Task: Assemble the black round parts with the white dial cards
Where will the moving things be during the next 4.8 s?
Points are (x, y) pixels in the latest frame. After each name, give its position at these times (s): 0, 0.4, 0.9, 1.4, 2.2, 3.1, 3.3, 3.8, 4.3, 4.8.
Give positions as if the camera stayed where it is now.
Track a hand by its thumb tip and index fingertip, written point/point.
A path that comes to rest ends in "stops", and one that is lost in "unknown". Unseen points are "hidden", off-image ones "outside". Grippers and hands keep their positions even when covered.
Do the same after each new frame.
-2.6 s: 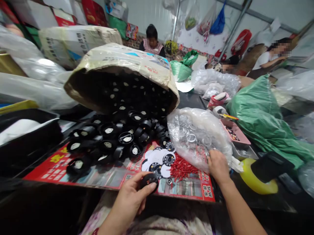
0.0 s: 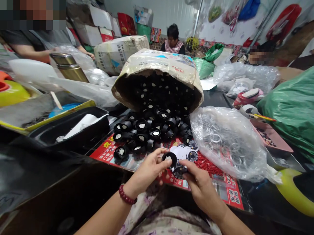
black round housing: (169, 160) (177, 171) (180, 173) (181, 177) (175, 165) (175, 168) (173, 167) (180, 169) (182, 172) (181, 174)
round dial card: (180, 171) (181, 172) (181, 174) (182, 177) (176, 165) (175, 168) (173, 167) (180, 169) (183, 170) (181, 173)
left hand: (173, 160)/(171, 154) (177, 169)/(181, 166) (184, 175)/(183, 167) (182, 178)/(183, 171) (176, 164)/(177, 163) (177, 166)/(179, 160) (175, 166)/(175, 165) (184, 175)/(183, 164) (185, 174)/(186, 166) (184, 174)/(186, 169)
right hand: (185, 176)/(176, 167) (186, 168)/(181, 167) (187, 169)/(185, 169) (184, 181)/(181, 182) (210, 167)/(209, 172) (191, 171)/(192, 175) (187, 175)/(187, 177) (187, 175)/(182, 176) (185, 174)/(188, 165) (183, 176)/(187, 168)

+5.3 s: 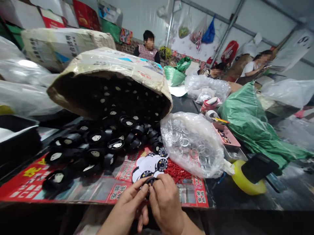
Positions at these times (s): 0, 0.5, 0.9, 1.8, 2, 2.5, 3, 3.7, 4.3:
black round housing: (150, 183) (143, 191) (146, 187) (146, 194) (105, 212) hidden hidden hidden hidden
round dial card: (151, 181) (145, 189) (147, 187) hidden hidden hidden hidden hidden hidden
clear round plastic cover: hidden hidden (159, 170) (147, 190) hidden hidden hidden hidden hidden
black round housing: hidden hidden hidden hidden hidden hidden (115, 158) (122, 187) (143, 198)
round dial card: hidden hidden hidden hidden hidden (160, 167) (163, 159) (135, 194) (147, 197)
left hand: (152, 186)/(155, 182) (150, 187)/(148, 182) (138, 178)/(149, 183) (151, 191)/(154, 183) (101, 215)/(107, 201) (120, 155)/(119, 145) (120, 161)/(125, 146) (133, 180)/(124, 185) (143, 187)/(148, 183)
right hand: (153, 188)/(149, 193) (195, 154)/(195, 155) (175, 177)/(167, 171) (148, 196)/(146, 184) (159, 192)/(157, 180) (164, 163)/(164, 164) (167, 154)/(168, 156) (139, 189)/(143, 196) (149, 188)/(150, 191)

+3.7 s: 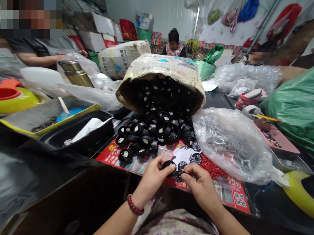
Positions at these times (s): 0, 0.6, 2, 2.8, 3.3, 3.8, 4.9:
black round housing: (168, 168) (186, 181) (187, 178) (181, 166) (180, 171) (183, 176) (183, 174)
round dial card: (179, 176) (189, 181) (188, 179) (182, 165) (181, 171) (183, 176) (183, 174)
left hand: (176, 164)/(168, 166) (186, 172)/(188, 169) (189, 176)/(187, 172) (185, 168)/(182, 161) (184, 173)/(182, 167) (184, 175)/(184, 172) (183, 175)/(185, 174)
right hand: (182, 172)/(186, 179) (191, 174)/(191, 176) (191, 173)/(190, 172) (220, 177)/(220, 180) (219, 183)/(219, 188) (211, 221)/(204, 225) (205, 202)/(206, 208)

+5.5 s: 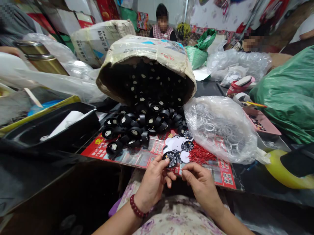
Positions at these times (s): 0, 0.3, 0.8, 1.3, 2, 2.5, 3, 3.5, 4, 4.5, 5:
black round housing: (170, 160) (175, 162) (176, 163) (176, 165) (177, 163) (172, 165) (175, 164) (174, 167) (177, 172) (180, 171) (176, 171)
round dial card: (170, 159) (175, 161) (177, 161) (177, 164) (175, 163) (173, 163) (175, 164) (174, 167) (177, 169) (180, 171) (177, 168)
clear round plastic cover: hidden hidden hidden hidden hidden hidden (220, 147) (175, 165) (177, 169) (180, 170) (176, 174)
small red pointer needle: (179, 175) hidden hidden hidden hidden hidden (174, 163) (176, 165) (178, 168) (180, 171) (177, 167)
left hand: (172, 160)/(172, 158) (178, 166)/(175, 155) (180, 165)/(179, 156) (179, 165)/(178, 159) (181, 164)/(181, 159) (178, 162)/(174, 159) (165, 152)/(174, 157) (177, 164)/(177, 159) (183, 177)/(184, 167) (177, 164)/(182, 165) (173, 161)/(178, 169)
right hand: (182, 170)/(180, 173) (181, 165)/(178, 168) (182, 165)/(178, 169) (179, 166)/(183, 160) (181, 165)/(177, 172) (210, 141)/(209, 140) (221, 144)/(216, 140) (181, 171)/(176, 157) (181, 175)/(178, 166) (185, 166)/(180, 162) (183, 173)/(176, 174)

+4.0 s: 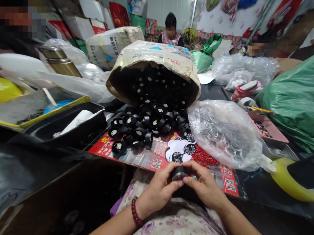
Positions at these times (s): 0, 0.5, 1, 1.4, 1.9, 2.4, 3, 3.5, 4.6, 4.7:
black round housing: (179, 174) (182, 174) (177, 173) (177, 168) (179, 169) (177, 172) (180, 167) (182, 170) (184, 179) (182, 177)
clear round plastic cover: (179, 171) (182, 173) (177, 177) (213, 192) (195, 186) hidden hidden hidden (184, 176) (182, 174)
left hand: (184, 180)/(186, 170) (179, 167)/(184, 167) (175, 163)/(180, 172) (173, 160)/(174, 168) (180, 169)/(177, 162) (178, 172)/(175, 164) (178, 165)/(177, 163) (178, 167)/(178, 166) (187, 184)/(188, 175) (186, 183)/(187, 175)
right hand: (182, 177)/(180, 168) (187, 169)/(182, 164) (184, 176)/(177, 176) (213, 179)/(208, 175) (195, 178)/(193, 180) (187, 202)/(177, 192) (190, 196)/(179, 169) unknown

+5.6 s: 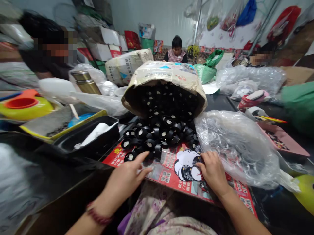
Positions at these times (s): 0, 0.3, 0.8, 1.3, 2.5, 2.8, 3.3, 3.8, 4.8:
black round housing: (157, 151) (158, 149) (174, 162) (184, 174) (188, 185) (182, 176) (184, 177) (186, 174) (189, 175)
round dial card: (198, 161) (193, 157) (187, 171) (190, 172) (190, 185) (184, 176) (185, 177) (187, 173) (190, 175)
right hand: (200, 160)/(200, 159) (199, 153)/(198, 155) (199, 183)/(189, 176) (195, 169)/(195, 169) (197, 185)/(195, 189) (224, 180)/(222, 184) (223, 180)/(219, 184) (220, 178)/(218, 183) (195, 178)/(196, 184)

